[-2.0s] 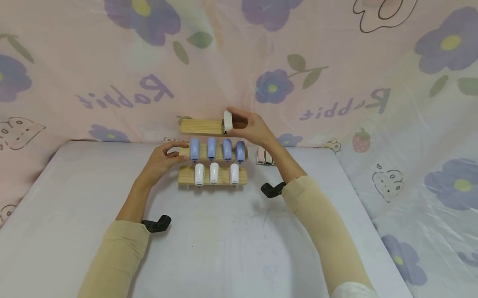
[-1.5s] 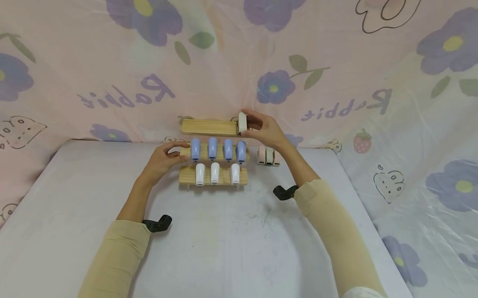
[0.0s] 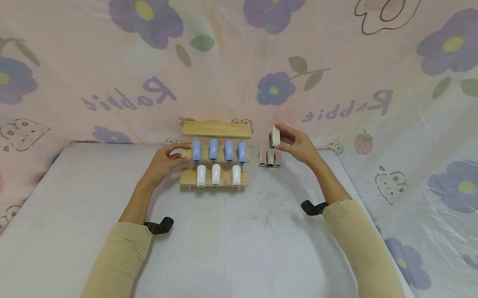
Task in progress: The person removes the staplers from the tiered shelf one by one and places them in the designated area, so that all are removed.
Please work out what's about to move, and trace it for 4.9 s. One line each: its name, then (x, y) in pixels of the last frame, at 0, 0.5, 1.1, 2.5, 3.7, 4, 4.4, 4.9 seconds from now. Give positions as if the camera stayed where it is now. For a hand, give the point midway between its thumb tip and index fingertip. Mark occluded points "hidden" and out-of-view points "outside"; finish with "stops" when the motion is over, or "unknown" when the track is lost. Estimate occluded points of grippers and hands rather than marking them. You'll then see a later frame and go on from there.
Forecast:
pale cream mini stapler: (275, 137) (280, 144) (287, 151) (285, 157) stops
right hand: (278, 136) (283, 143) (290, 150) (288, 156) (289, 152) (282, 152) (272, 152) (261, 152)

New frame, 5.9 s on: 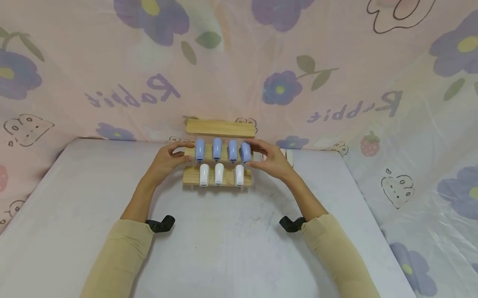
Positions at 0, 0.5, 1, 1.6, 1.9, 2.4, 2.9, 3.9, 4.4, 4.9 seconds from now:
blue mini stapler: (246, 152) (250, 153) (260, 156) (269, 162) (269, 168) (267, 172) (267, 173) (267, 177) stops
right hand: (248, 152) (253, 153) (264, 156) (272, 163) (272, 167) (270, 172) (270, 173) (275, 161) (265, 153) (255, 150)

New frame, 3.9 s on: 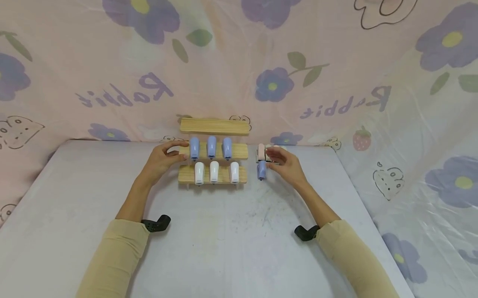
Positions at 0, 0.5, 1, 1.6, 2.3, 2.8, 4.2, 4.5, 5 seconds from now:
blue mini stapler: (227, 147) (227, 147) (227, 147) (227, 147) (227, 147) (228, 147) (252, 151) (259, 153) (268, 160)
right hand: (269, 157) (259, 150) (249, 147) (237, 147) (229, 148) (230, 148) (255, 151) (262, 154) (271, 160)

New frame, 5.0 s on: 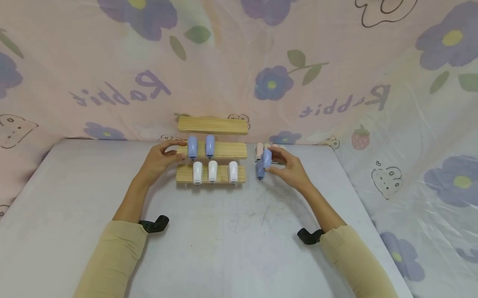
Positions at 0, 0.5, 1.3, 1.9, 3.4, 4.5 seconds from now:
blue mini stapler: (267, 159) (271, 164) (270, 168) stops
right hand: (269, 159) (274, 164) (272, 168) (272, 170) (263, 153) (236, 145)

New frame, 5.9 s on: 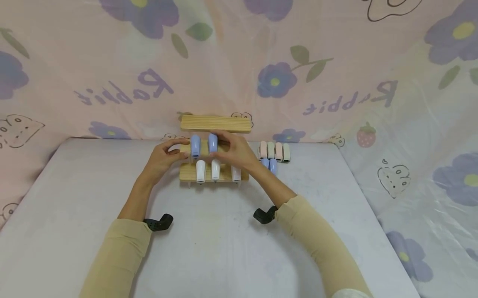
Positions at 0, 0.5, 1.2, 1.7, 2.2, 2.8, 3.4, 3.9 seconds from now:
blue mini stapler: (213, 143) (216, 144) (230, 144) (243, 145) (258, 149) (273, 156) (281, 161) (282, 164)
right hand: (212, 143) (215, 142) (230, 142) (245, 144) (259, 147) (275, 155) (283, 161) (284, 163)

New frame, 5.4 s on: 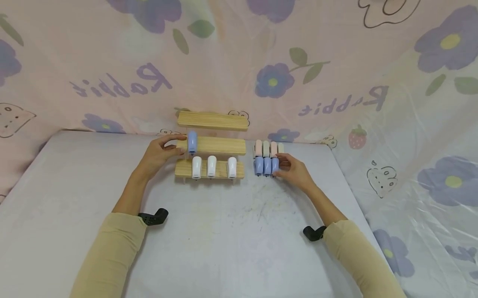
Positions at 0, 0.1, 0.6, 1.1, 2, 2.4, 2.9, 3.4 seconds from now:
right hand: (277, 164) (278, 163) (276, 154) (263, 148) (237, 145) (226, 144) (214, 143) (201, 141)

